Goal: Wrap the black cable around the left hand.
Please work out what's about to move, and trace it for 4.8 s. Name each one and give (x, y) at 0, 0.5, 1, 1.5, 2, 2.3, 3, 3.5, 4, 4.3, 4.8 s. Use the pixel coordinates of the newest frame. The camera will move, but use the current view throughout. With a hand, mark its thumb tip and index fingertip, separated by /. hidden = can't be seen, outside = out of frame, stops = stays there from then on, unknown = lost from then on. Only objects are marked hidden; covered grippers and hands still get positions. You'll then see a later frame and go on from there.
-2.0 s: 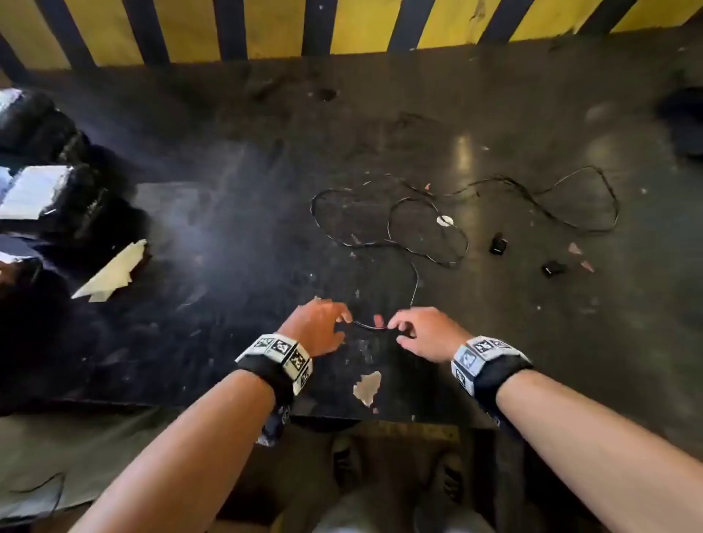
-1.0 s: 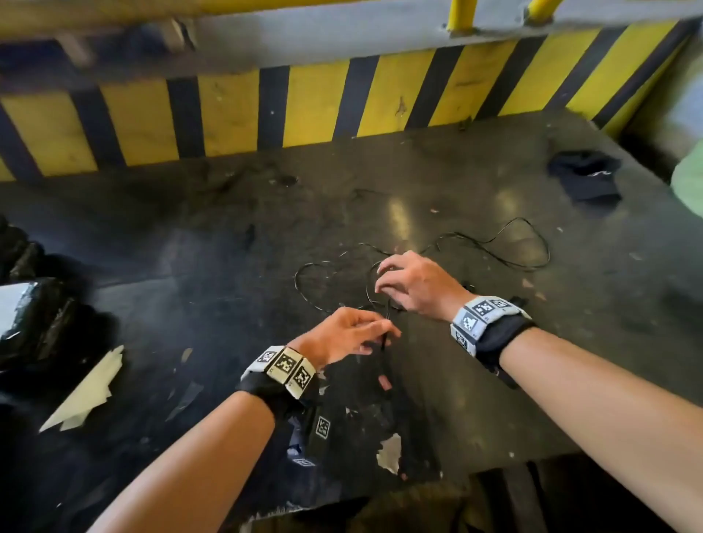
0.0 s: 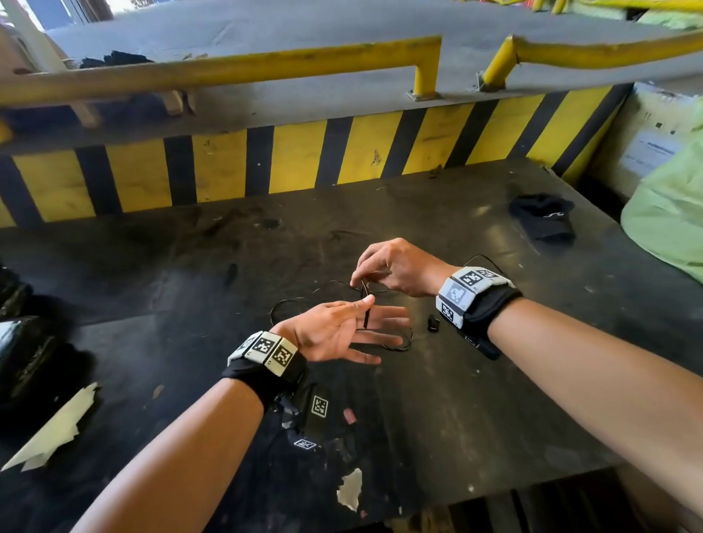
black cable: (367, 306) (372, 303) (371, 304) (356, 329) (343, 340) (340, 335) (342, 326) (340, 297) (321, 299) (329, 317) (331, 334)
left hand: (376, 297)/(402, 314) (383, 298)/(409, 307) (380, 296)/(406, 308) (342, 246)/(363, 230) (332, 293)/(350, 285) (351, 307)/(374, 309) (343, 293)/(372, 292) (336, 254)/(367, 244) (315, 261)/(337, 255) (328, 284)/(351, 287) (333, 301)/(365, 300)
right hand: (365, 281)/(354, 283) (373, 282)/(361, 284) (370, 279)/(357, 280) (364, 370)/(363, 375) (354, 345)/(351, 349) (353, 290)/(353, 295) (343, 277)/(344, 277) (348, 338)/(344, 344) (346, 326)/(344, 331) (341, 301)/(339, 302) (344, 278)/(339, 280)

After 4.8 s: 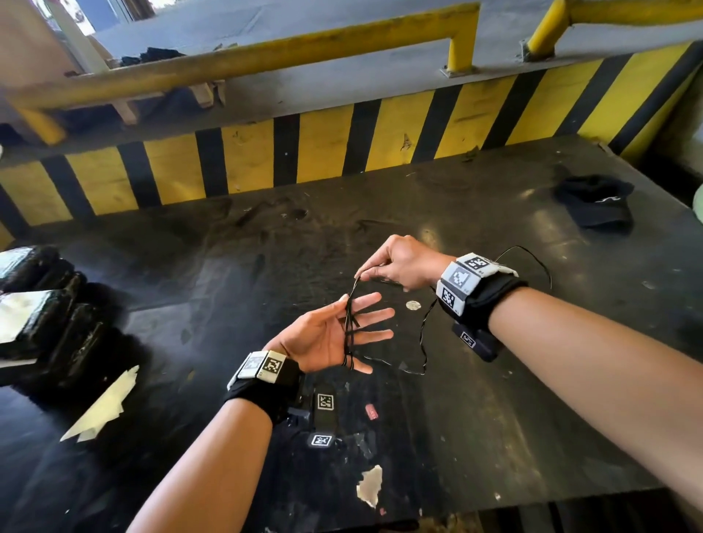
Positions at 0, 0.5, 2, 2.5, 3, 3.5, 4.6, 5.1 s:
black cable: (349, 332) (347, 304) (356, 323) (356, 324) (347, 294) (334, 296) (352, 295) (340, 285)
left hand: (351, 298)/(384, 298) (346, 268)/(379, 262) (358, 288)/(388, 295) (358, 288)/(386, 296) (339, 257)/(370, 255) (321, 264)/(347, 261) (344, 258)/(379, 259) (325, 254)/(352, 248)
right hand: (363, 275)/(358, 276) (355, 316)/(348, 330) (355, 267)/(357, 268) (354, 263)/(356, 260) (347, 333)/(356, 345) (347, 328)/(351, 336) (365, 308)/(367, 315) (353, 334)/(357, 338)

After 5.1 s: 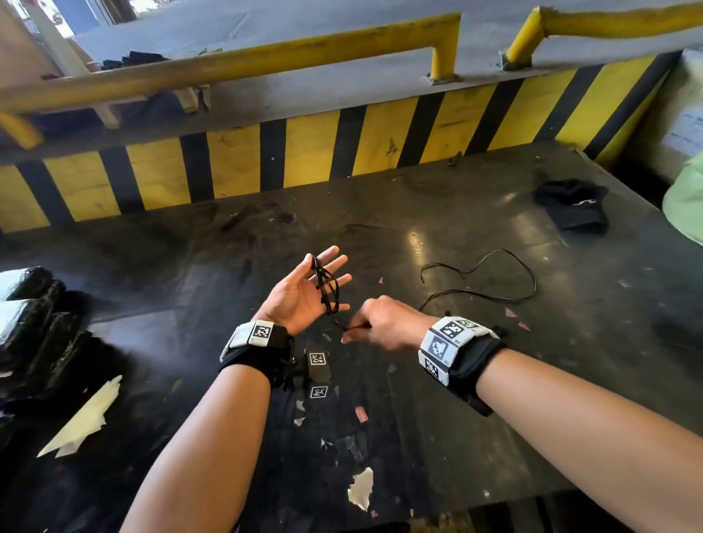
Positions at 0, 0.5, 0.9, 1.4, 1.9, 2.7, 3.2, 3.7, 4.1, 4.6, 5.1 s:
black cable: (327, 288) (345, 321) (350, 324) (346, 298) (335, 292) (350, 325) (340, 308) (328, 280) (333, 315) (348, 331) (346, 288)
left hand: (313, 257)/(339, 251) (344, 291)/(368, 298) (349, 290)/(379, 297) (340, 263)/(373, 265) (321, 261)/(346, 254) (346, 292)/(373, 296) (337, 270)/(368, 274) (312, 248)/(339, 241) (333, 284)/(353, 292) (354, 296)/(378, 304) (338, 255)/(369, 250)
right hand: (342, 336)/(346, 340) (348, 279)/(352, 276) (342, 271)/(345, 264) (356, 307)/(354, 308) (339, 337)/(341, 344) (348, 271)/(352, 270) (357, 283)/(348, 284) (338, 336)/(333, 339) (352, 298)/(352, 298) (348, 269)/(349, 267) (349, 324)/(348, 331)

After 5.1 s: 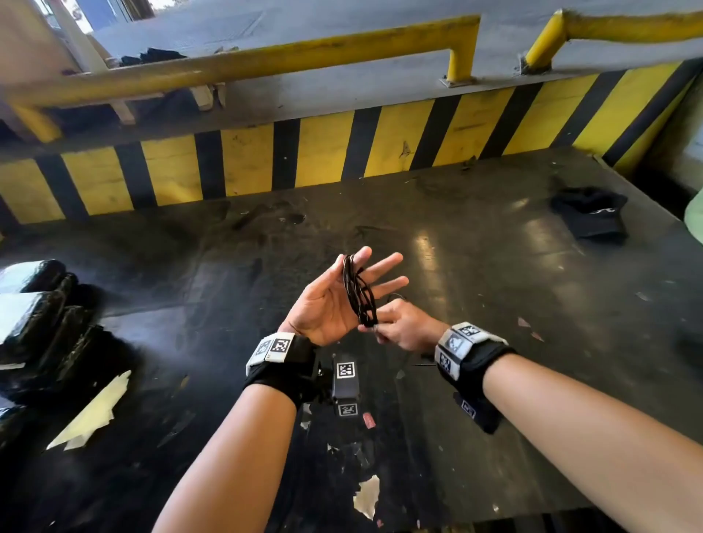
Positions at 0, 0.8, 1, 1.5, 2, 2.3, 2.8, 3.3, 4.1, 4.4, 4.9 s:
black cable: (359, 293) (343, 323) (350, 330) (349, 326) (342, 295) (335, 289) (349, 332) (347, 308) (335, 310) (350, 336) (360, 334)
left hand: (353, 260)/(385, 257) (340, 295)/(363, 300) (350, 299)/(374, 304) (348, 293)/(374, 298) (332, 259)/(366, 259) (317, 259)/(345, 255) (349, 302)/(372, 311) (342, 271)/(372, 277) (325, 283)/(349, 285) (350, 302)/(372, 311) (358, 302)/(368, 320)
right hand: (360, 329)/(360, 337) (357, 285)/(356, 286) (353, 273)/(354, 277) (357, 269)/(355, 267) (362, 323)/(357, 330) (354, 345)/(352, 350) (358, 280)/(359, 278) (378, 287)/(364, 288) (356, 325)/(356, 325) (353, 311)/(357, 302) (370, 302)/(375, 301)

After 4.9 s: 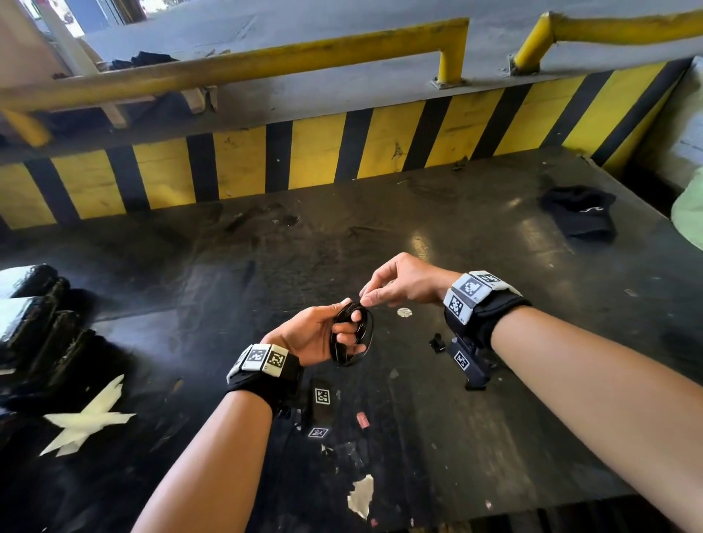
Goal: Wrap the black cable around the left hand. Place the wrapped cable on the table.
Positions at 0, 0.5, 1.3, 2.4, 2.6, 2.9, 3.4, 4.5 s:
black cable: (351, 334) (355, 332) (376, 342) (466, 376) (464, 370) (444, 370) (442, 385) (444, 394)
small black cable tie with buckle: hidden hidden hidden hidden hidden (479, 381) (489, 384) (496, 368)
left hand: (350, 302)/(359, 320) (358, 298)/(352, 314) (370, 300)/(385, 332) (468, 346)/(461, 363) (464, 341)/(459, 357) (441, 343)/(436, 358) (439, 357)/(434, 372) (446, 366)/(437, 384)
right hand: (361, 302)/(366, 301) (368, 311)/(372, 307) (390, 326)/(399, 324) (487, 364)/(492, 361) (498, 339)/(501, 350) (485, 390)/(484, 376) (495, 382)/(482, 379) (487, 357)/(485, 358)

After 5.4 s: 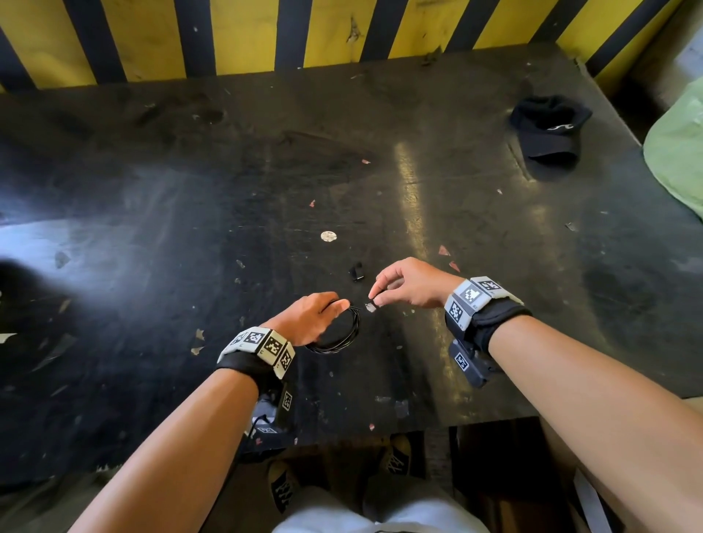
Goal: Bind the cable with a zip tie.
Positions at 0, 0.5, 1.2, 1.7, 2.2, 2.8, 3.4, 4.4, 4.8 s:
black cable: (335, 329) (343, 336) (336, 333) (347, 338) (344, 338) (342, 341) (331, 344) (332, 349) (340, 354)
small black cable tie with buckle: (372, 304) (375, 304) (371, 302) (375, 316) (366, 314) (370, 317) (391, 321) (381, 335) (372, 322)
left hand: (347, 301)/(333, 318) (355, 307)/(337, 323) (351, 305)/(333, 321) (362, 314)/(347, 327) (355, 313)/(343, 326) (356, 315)/(342, 331) (341, 314)/(327, 332) (343, 321)/(330, 338) (358, 329)/(344, 343)
right hand: (374, 301)/(371, 299) (382, 299)/(379, 300) (375, 294)/(375, 298) (376, 307)/(371, 312) (367, 300)/(365, 306) (370, 305)/(366, 310) (396, 312)/(394, 316) (385, 344)/(389, 339) (387, 318)/(378, 323)

